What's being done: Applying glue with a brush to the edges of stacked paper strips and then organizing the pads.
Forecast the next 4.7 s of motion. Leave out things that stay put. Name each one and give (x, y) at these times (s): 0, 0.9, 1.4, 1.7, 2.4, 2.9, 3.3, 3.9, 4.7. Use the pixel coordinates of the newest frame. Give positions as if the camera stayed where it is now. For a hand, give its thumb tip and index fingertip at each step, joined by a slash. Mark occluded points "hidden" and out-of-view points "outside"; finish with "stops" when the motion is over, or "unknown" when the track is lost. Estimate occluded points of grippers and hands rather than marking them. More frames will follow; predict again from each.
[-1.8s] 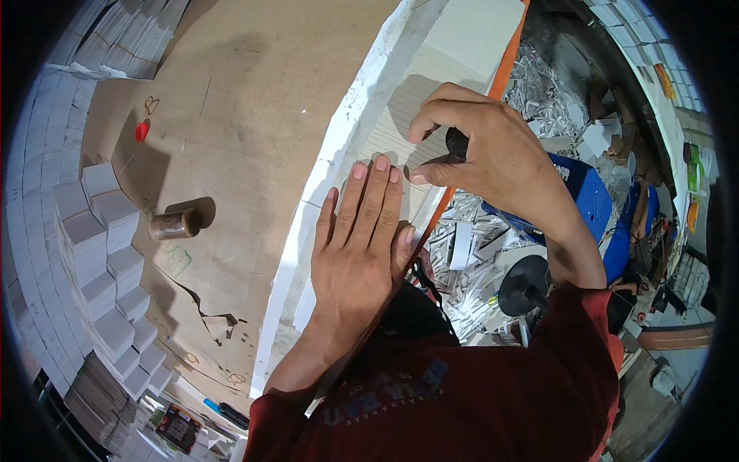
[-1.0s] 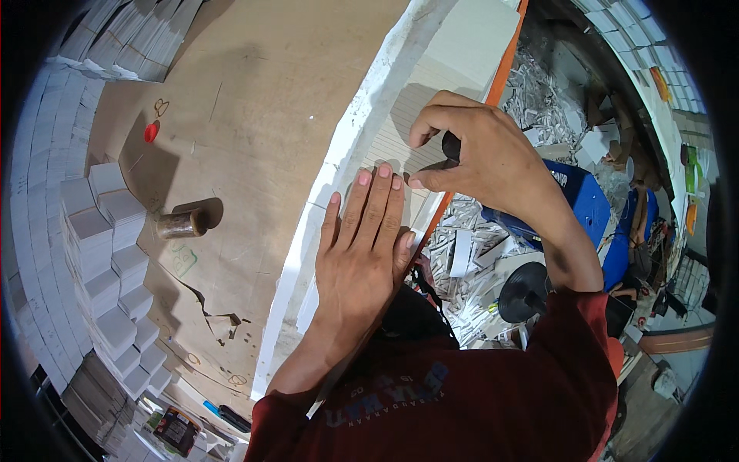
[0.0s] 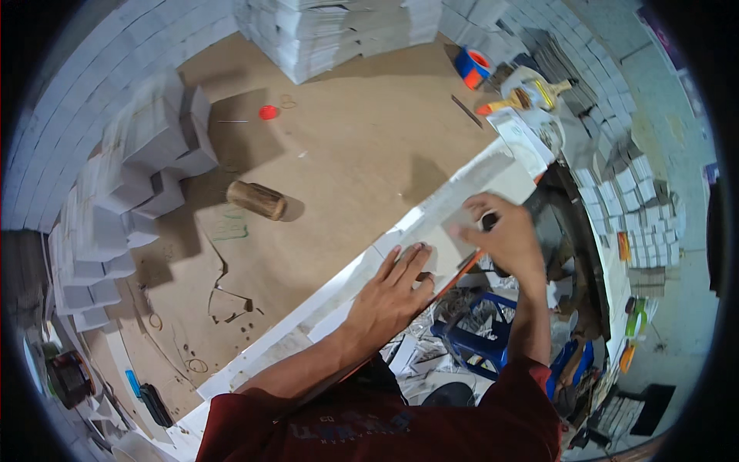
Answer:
black cylindrical tool: (490, 221) (300, 202) stops
glue brush with orange-tipped yellow handle: (508, 103) (506, 102) (556, 79) (540, 88) (545, 88) (566, 95) (592, 135) (525, 215) (530, 217)
left hand: (425, 295)/(425, 276) (419, 307)/(427, 280) (412, 314)/(426, 283) (411, 315)/(425, 283) (411, 312)/(424, 282) (409, 307)/(421, 280) (409, 308)/(426, 278) (414, 303)/(419, 283) (409, 316)/(417, 294)
right hand: (459, 233)/(471, 211) (500, 109)/(497, 97) (561, 70)/(569, 77) (543, 82)/(551, 86) (553, 89)/(559, 88) (575, 91)/(573, 100) (603, 145)/(597, 141) (541, 209)/(534, 205) (522, 218)/(529, 208)

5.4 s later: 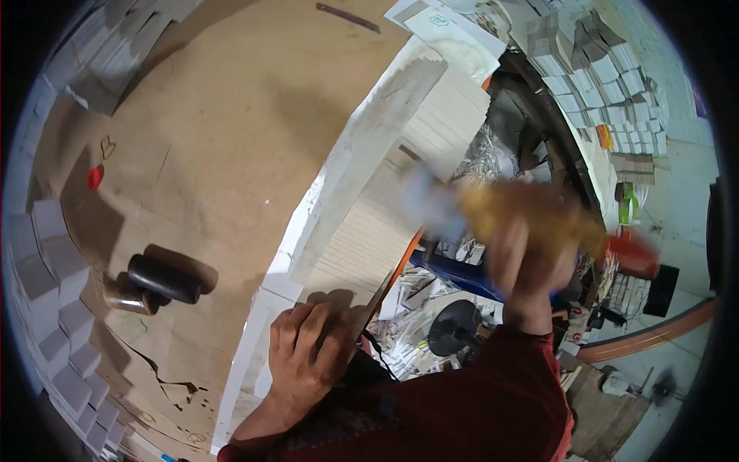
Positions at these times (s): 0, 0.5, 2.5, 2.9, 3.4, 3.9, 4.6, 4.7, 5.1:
glue brush with orange-tipped yellow handle: (508, 216) (482, 76) (430, 268) (468, 218) (438, 300) (424, 245) (484, 185) (521, 176) (486, 132)
left hand: (344, 337)/(347, 317) (337, 331)/(339, 315) (355, 334)/(350, 310) (353, 338)/(348, 314) (344, 337)/(342, 316) (320, 339)/(327, 323) (314, 332)/(320, 321) stops
right hand: (501, 183)/(503, 160) (481, 77)/(486, 73) (397, 288)/(402, 249) (422, 237)/(420, 213) (418, 234)/(415, 193) (412, 265)/(414, 222) (461, 192)/(457, 171) (499, 163)/(495, 145) (461, 127)/(467, 115)

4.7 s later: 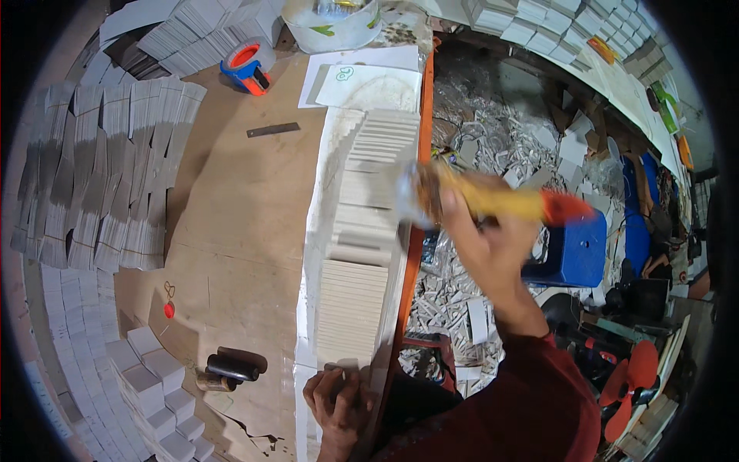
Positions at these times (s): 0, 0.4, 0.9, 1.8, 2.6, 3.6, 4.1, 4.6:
glue brush with orange-tipped yellow handle: (473, 200) (432, 164) (407, 311) (491, 168) (409, 277) (452, 123) (416, 154) (420, 70)
left hand: (359, 387)/(354, 380) (359, 384)/(355, 379) (360, 383)/(357, 377) (374, 390)/(364, 377) (380, 388)/(368, 376) stops
right hand: (435, 204)/(429, 184) (398, 179)/(406, 159) (405, 226)/(409, 200) (430, 156)/(440, 123) (379, 309)/(359, 285) (409, 140)/(430, 124) (394, 170)/(410, 159) (406, 79)/(428, 79)

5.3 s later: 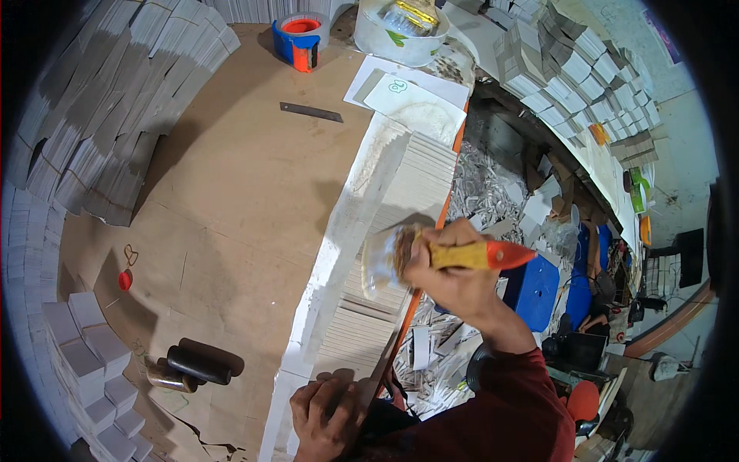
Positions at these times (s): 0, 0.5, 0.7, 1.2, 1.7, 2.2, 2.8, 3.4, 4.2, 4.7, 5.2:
glue brush with orange-tipped yellow handle: (439, 255) (449, 157) (465, 128) (423, 338) (432, 339) (466, 276) (502, 369) (466, 241) (549, 184) (529, 239) (431, 357)
left hand: (356, 405)/(352, 389) (355, 403)/(355, 386) (358, 400)/(356, 384) (347, 397)/(348, 382) (333, 394)/(343, 385) (326, 394)/(336, 385) (334, 395)/(336, 384) (332, 396)/(336, 386) (326, 389)/(340, 380) (337, 393)/(340, 380) (354, 398)/(351, 383)
right hand: (409, 252)/(432, 253) (442, 144)/(453, 154) (456, 116)/(467, 124) (388, 332)/(404, 320) (400, 335)/(421, 330) (428, 280)/(438, 278) (462, 349)/(479, 323) (434, 235)/(447, 236) (514, 160)/(521, 159) (489, 208)/(485, 205) (404, 346)/(404, 334)

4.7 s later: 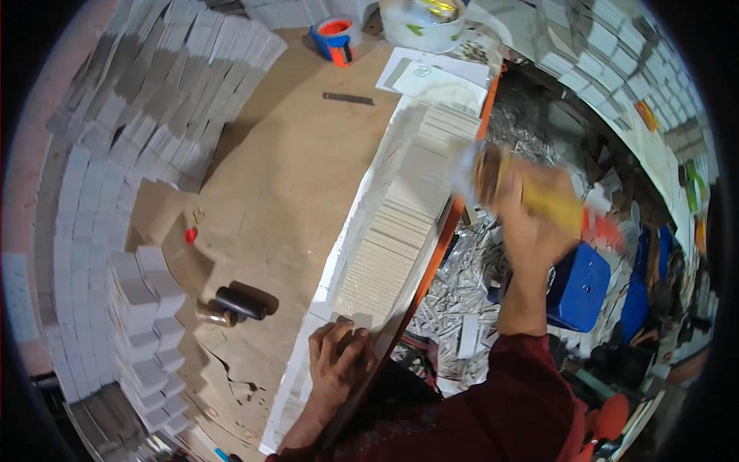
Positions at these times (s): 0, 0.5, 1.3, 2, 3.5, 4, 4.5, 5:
glue brush with orange-tipped yellow handle: (525, 193) (438, 307) (455, 230) (397, 263) (386, 64) (388, 58) stops
white paper strip: hidden hidden hidden hidden hidden hidden (334, 374) (294, 425)
left hand: (363, 349)/(364, 331) (377, 356)/(374, 336) (384, 359)/(379, 338) (383, 357)/(377, 336) (384, 344)/(378, 328) (286, 414)/(289, 367) (306, 441)/(300, 437) (369, 424)/(353, 416)
right hand: (502, 171)/(503, 171) (419, 300)/(419, 287) (444, 225)/(453, 202) (384, 290)/(365, 275) (409, 66)/(398, 50) outside/(376, 453) (345, 393)/(330, 371) (321, 452)/(303, 445)

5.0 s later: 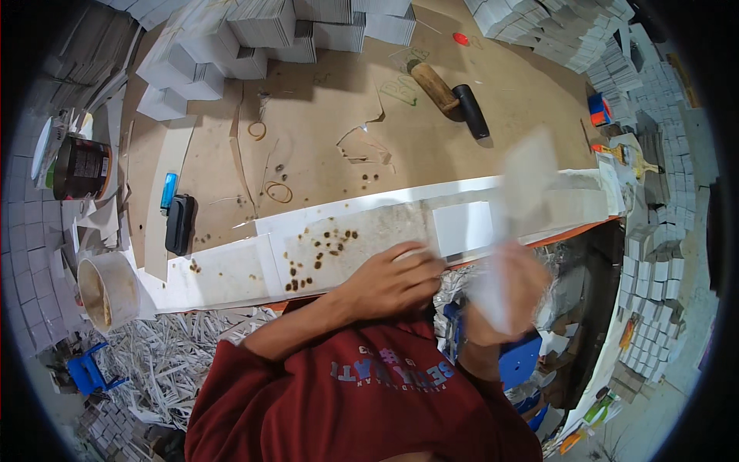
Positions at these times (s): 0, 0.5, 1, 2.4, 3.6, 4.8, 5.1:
white paper strip: (514, 225) (354, 236) (358, 231) hidden hidden hidden hidden
white paper strip: (464, 228) (464, 228) (459, 228) (367, 221) hidden hidden hidden
white paper strip: hidden hidden hidden (491, 219) (374, 213) hidden hidden
white paper strip: hidden hidden hidden hidden (516, 209) (381, 213) hidden
white paper strip: hidden hidden hidden hidden (462, 216) (584, 220) (391, 216)
left hand: (422, 294)/(437, 273) (341, 297)/(346, 277) (347, 302)/(345, 270) (360, 302)/(364, 245) (364, 292)/(373, 240) (363, 284)/(382, 235) (354, 295)/(369, 259)
right hand: (475, 275)/(497, 250) (366, 227)/(394, 194) (437, 242)/(477, 213) (524, 247)/(545, 228) (500, 236)/(512, 222) (577, 244)/(567, 239) (410, 231)/(444, 192)

